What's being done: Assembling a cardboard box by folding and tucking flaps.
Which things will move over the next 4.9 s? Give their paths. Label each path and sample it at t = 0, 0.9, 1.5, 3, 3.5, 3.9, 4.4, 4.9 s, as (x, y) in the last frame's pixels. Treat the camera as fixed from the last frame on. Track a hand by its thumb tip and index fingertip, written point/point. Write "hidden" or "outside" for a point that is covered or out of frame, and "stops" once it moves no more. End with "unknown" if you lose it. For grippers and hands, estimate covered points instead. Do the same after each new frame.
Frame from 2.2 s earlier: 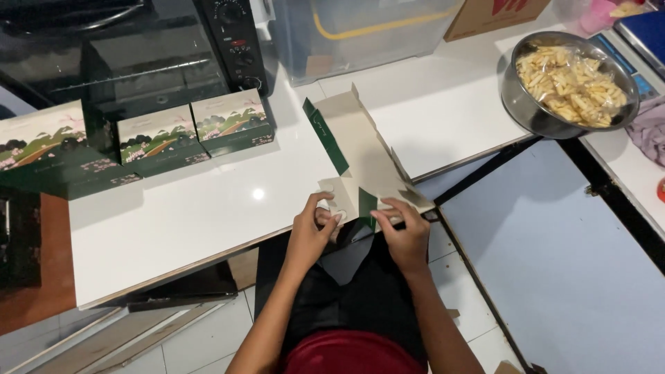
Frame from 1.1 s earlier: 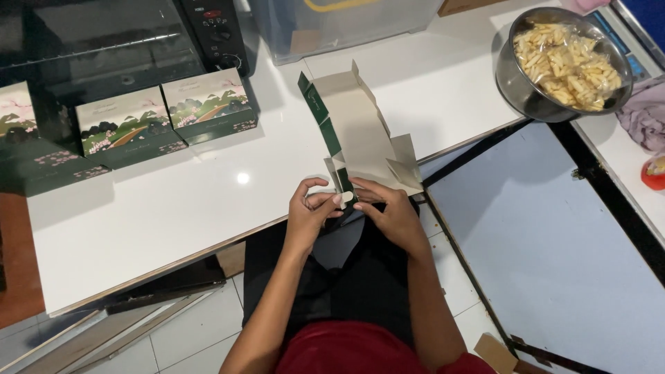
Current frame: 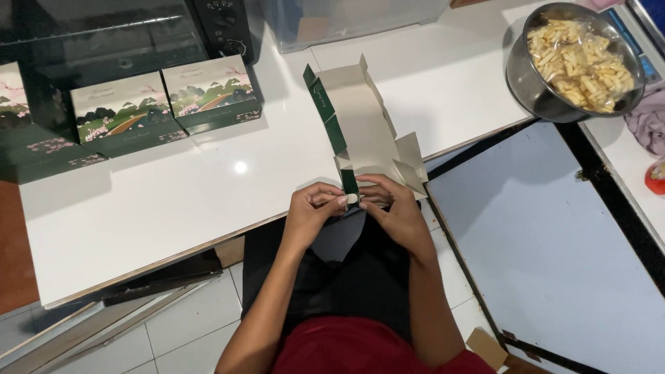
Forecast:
green printed cardboard box: (364, 138) (357, 141) (363, 140) (387, 146) (390, 135) (395, 138) stops
left hand: (349, 198)/(344, 193) (333, 200)/(320, 185) (342, 196)/(328, 183) (327, 163)/(331, 153) (377, 195)/(380, 192) (377, 187)/(380, 187) (384, 187)/(385, 192) (387, 186)/(389, 188)
right hand: (358, 203)/(353, 174) (352, 218)/(346, 182) (348, 204)/(344, 184) (405, 206)/(414, 185) (386, 204)/(380, 209) (379, 202)/(375, 205) stops

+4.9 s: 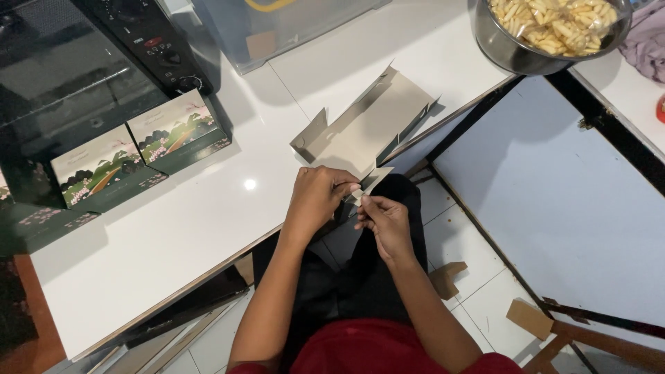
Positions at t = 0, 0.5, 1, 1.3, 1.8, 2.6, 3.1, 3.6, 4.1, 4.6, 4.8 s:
green printed cardboard box: (361, 134) (363, 133) (362, 132) (362, 129) (356, 152) (330, 151) (330, 149) (328, 151) (325, 155) stops
left hand: (358, 184)/(362, 186) (361, 188)/(368, 188) (359, 193)/(363, 181) (351, 189)/(353, 184) (332, 205)/(334, 202) (354, 177)/(350, 167) (358, 176)/(359, 171) (350, 173)/(358, 165) stops
right hand: (362, 198)/(358, 202) (358, 190)/(357, 195) (352, 186)/(373, 180) (378, 179)/(393, 158) (393, 174)/(388, 149) (369, 174)/(355, 166) (346, 181)/(365, 159) (359, 176)/(364, 163) (364, 174)/(372, 162) (365, 173)/(376, 167) (367, 171)/(377, 170)

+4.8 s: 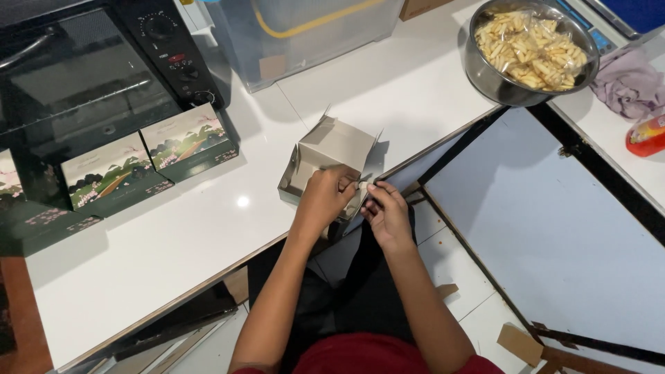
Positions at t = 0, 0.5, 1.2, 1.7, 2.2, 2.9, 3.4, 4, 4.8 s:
green printed cardboard box: (327, 166) (329, 169) (332, 167) (333, 168) (332, 170) (333, 166) (340, 165) (335, 168) (351, 175)
left hand: (354, 187)/(358, 178) (354, 182)/(358, 175) (355, 182)/(361, 174) (357, 177)/(363, 174) (356, 182)/(360, 175) (367, 193)/(366, 183) (373, 198)/(381, 194) (318, 195)/(297, 170) (314, 186)/(309, 186)
right hand: (369, 185)/(377, 185) (369, 184)/(376, 185) (368, 186)/(377, 188) (367, 186)/(375, 188) (365, 190)/(367, 187) (360, 185)/(368, 176) (357, 208)/(376, 165) (374, 175)/(369, 155) (320, 193)/(314, 187)

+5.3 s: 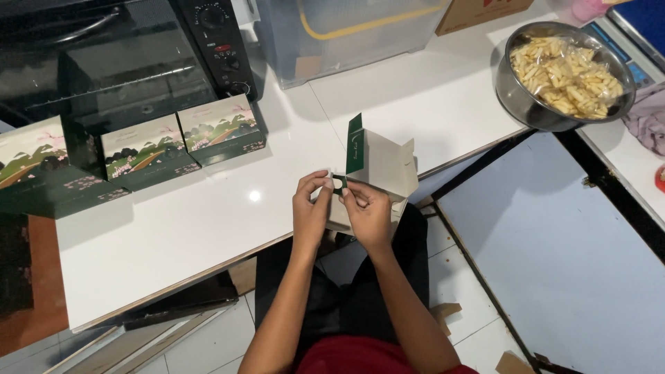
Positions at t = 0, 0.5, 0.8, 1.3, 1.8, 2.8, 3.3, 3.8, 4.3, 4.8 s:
green printed cardboard box: (372, 179) (373, 180) (374, 181) (380, 185) (381, 184) (382, 182) (376, 175) (360, 176) (367, 170) (352, 152)
left hand: (330, 182)/(336, 185) (335, 183)/(335, 183) (336, 181)/(336, 181) (339, 178)/(344, 182) (340, 178)/(346, 183) (350, 185)/(352, 184) (340, 191)/(336, 184) (321, 181)/(320, 175) (326, 190)/(323, 163) (315, 144)/(307, 122)
right hand: (344, 188)/(341, 179) (351, 188)/(346, 180) (349, 190)/(347, 182) (354, 192)/(353, 185) (354, 191)/(353, 184) (353, 185)/(352, 182) (341, 186)/(341, 180) (407, 189)/(406, 180) (396, 167)/(428, 123) (385, 146)/(429, 120)

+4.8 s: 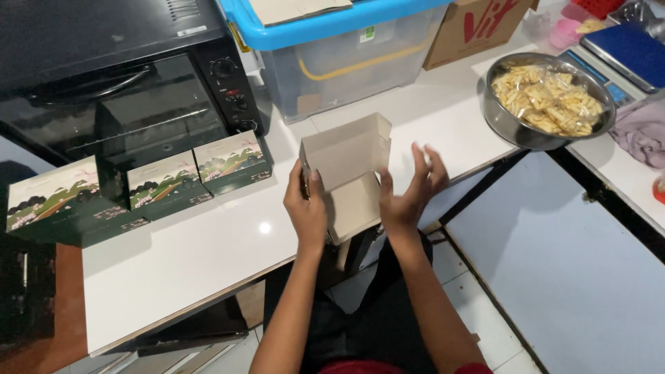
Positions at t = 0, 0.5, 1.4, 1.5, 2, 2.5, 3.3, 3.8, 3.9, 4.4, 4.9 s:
green printed cardboard box: (347, 177) (364, 192) (370, 203) (370, 202) (355, 192) (364, 201) (341, 219) (303, 236) (309, 234) (318, 233) (312, 236)
left hand: (314, 171)/(306, 152) (319, 189)/(322, 172) (320, 183)/(330, 186) (321, 185)/(330, 188) (330, 195)/(326, 190) (343, 206)/(339, 198) (322, 214)/(316, 194) (259, 205)/(266, 188) (263, 200)/(256, 179) (352, 200)/(325, 179) (344, 217)/(336, 200)
right hand: (376, 170)/(414, 145) (337, 174)/(339, 164) (338, 188)/(340, 183) (339, 189)/(342, 184) (330, 195)/(332, 196) (346, 205)/(349, 199) (316, 226)/(311, 226) (338, 216)/(340, 195) (355, 207)/(350, 215) (361, 207)/(364, 198) (357, 208)/(353, 208)

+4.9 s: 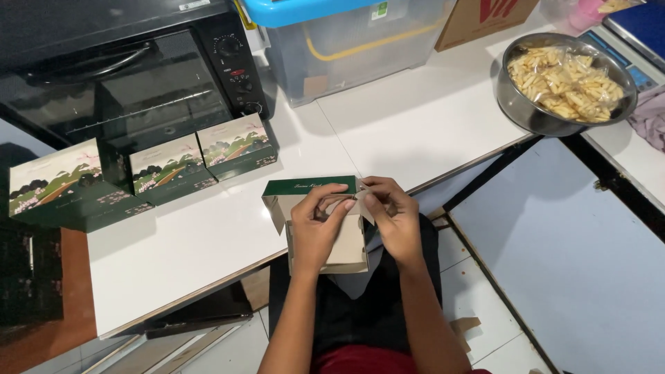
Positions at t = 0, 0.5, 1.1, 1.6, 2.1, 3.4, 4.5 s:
green printed cardboard box: (320, 221) (325, 223) (316, 222) (321, 208) (365, 200) (354, 159) (349, 180)
left hand: (353, 202)/(346, 185) (351, 204)/(340, 187) (352, 206)/(338, 190) (336, 200)/(329, 181) (337, 200)/(339, 186) (322, 156)/(318, 140) (323, 213)/(331, 177)
right hand: (367, 193)/(362, 193) (370, 200)/(367, 201) (357, 207)/(359, 201) (336, 212)/(339, 194) (401, 180)/(404, 163) (380, 153)/(380, 144) (382, 198)/(379, 170)

